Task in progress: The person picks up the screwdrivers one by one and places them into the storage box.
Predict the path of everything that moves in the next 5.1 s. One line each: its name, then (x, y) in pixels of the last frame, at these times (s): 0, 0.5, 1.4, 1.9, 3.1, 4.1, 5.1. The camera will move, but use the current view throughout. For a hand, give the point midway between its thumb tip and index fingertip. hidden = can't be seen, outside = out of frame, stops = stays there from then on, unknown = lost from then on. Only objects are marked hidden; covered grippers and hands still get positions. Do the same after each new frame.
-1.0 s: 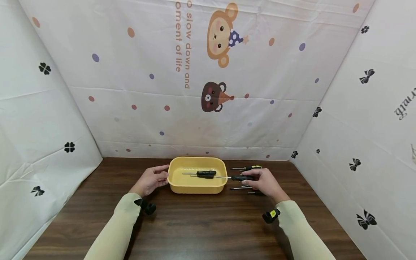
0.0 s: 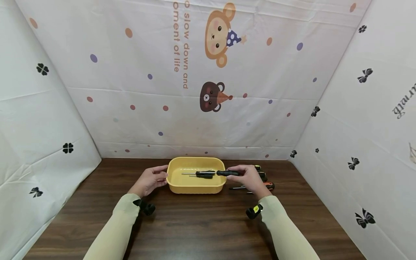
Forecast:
black-handled screwdriver: (220, 173) (212, 174) (203, 174) (202, 175) (199, 177) stops
right hand: (229, 175) (221, 176) (208, 175) (205, 177) (208, 182) (207, 180) (213, 174)

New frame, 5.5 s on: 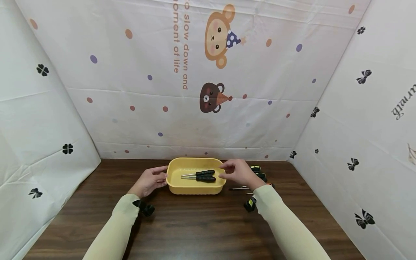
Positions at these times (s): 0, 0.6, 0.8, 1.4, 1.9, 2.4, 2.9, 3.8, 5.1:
right hand: (220, 174) (234, 178) (237, 179) (246, 189) (253, 192) (258, 193) (259, 193) (263, 198) (260, 192)

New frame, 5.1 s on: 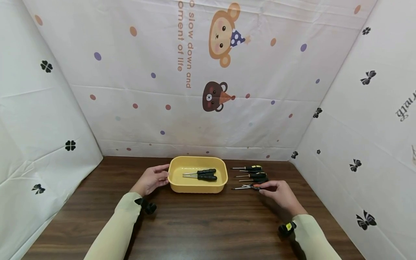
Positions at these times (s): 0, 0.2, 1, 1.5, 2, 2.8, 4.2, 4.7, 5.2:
small black screwdriver: (254, 188) (252, 186) (243, 178) (235, 176) (226, 174) (215, 174) (205, 179) (203, 181) (203, 182)
right hand: (261, 191) (259, 189) (251, 181) (241, 179) (232, 177) (218, 175) (206, 179) (206, 181) (208, 183)

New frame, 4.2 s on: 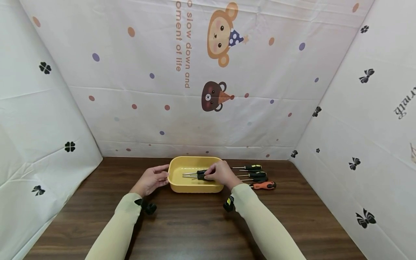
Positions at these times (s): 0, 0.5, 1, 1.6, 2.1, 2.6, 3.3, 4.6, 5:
right hand: (205, 178) (206, 181) (208, 183) (209, 184) (208, 183) (209, 183) (211, 184) (217, 174) (225, 176)

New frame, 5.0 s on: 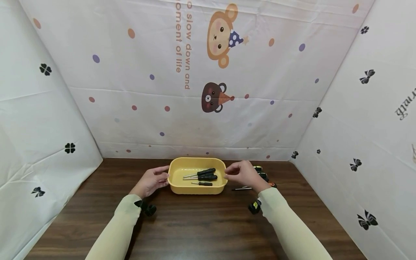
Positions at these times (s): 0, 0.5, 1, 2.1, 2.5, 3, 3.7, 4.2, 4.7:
right hand: (225, 177) (239, 182) (251, 183) (271, 185) (271, 186) (269, 188) stops

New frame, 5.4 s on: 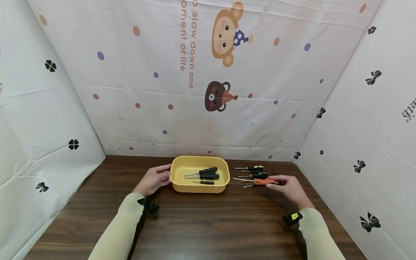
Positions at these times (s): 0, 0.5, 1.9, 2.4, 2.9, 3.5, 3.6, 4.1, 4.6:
orange-handled screwdriver: (256, 181) (257, 177) (232, 172) (223, 174) (216, 174) (208, 175) (207, 175) (202, 179) (202, 180)
right hand: (270, 183) (272, 179) (245, 173) (235, 175) (228, 176) (220, 175) (219, 176) (213, 179) (211, 180)

